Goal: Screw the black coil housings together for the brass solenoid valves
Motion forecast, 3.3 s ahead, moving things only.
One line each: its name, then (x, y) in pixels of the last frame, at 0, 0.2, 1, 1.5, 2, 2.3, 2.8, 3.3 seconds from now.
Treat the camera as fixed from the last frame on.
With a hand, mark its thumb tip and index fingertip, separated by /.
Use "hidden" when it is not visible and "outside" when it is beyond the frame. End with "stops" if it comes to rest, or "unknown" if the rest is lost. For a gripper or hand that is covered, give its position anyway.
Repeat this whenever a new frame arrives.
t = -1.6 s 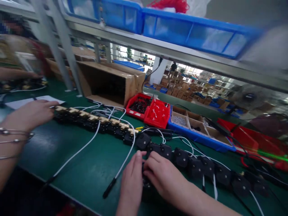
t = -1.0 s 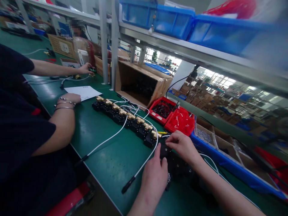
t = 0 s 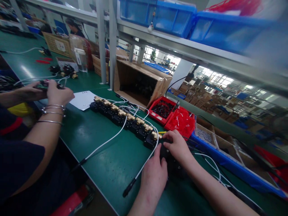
left hand: (162, 159)/(160, 145) (163, 159)/(161, 145) (162, 159)/(161, 145) (161, 153)/(160, 146) (156, 149)/(158, 147) (157, 148)/(159, 148) (159, 148)/(162, 147) (161, 148)/(164, 146)
right hand: (162, 139)/(164, 137) (162, 139)/(164, 138) (161, 140)/(163, 139) (166, 144)/(167, 142) (158, 176)/(160, 171) (160, 174)/(160, 171) (168, 147)/(170, 146) (164, 142)/(166, 140)

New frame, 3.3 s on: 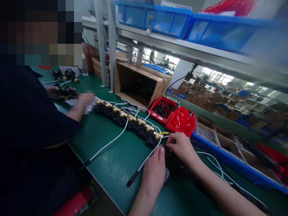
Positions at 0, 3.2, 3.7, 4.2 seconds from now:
right hand: (165, 142)/(168, 139) outside outside outside

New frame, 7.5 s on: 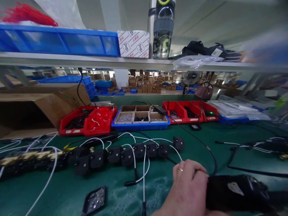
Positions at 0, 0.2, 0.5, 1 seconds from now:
black electric screwdriver: (232, 193) (221, 174) (239, 158) (236, 149)
left hand: outside/(211, 184) (196, 181)/(191, 162) (179, 147)/(181, 133) (181, 139)/(185, 137)

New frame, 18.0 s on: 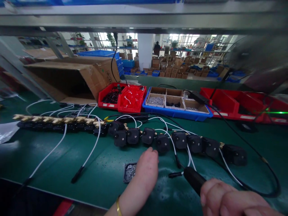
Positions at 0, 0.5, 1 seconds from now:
left hand: (154, 159)/(158, 163) (155, 160)/(158, 162) (153, 148)/(151, 143)

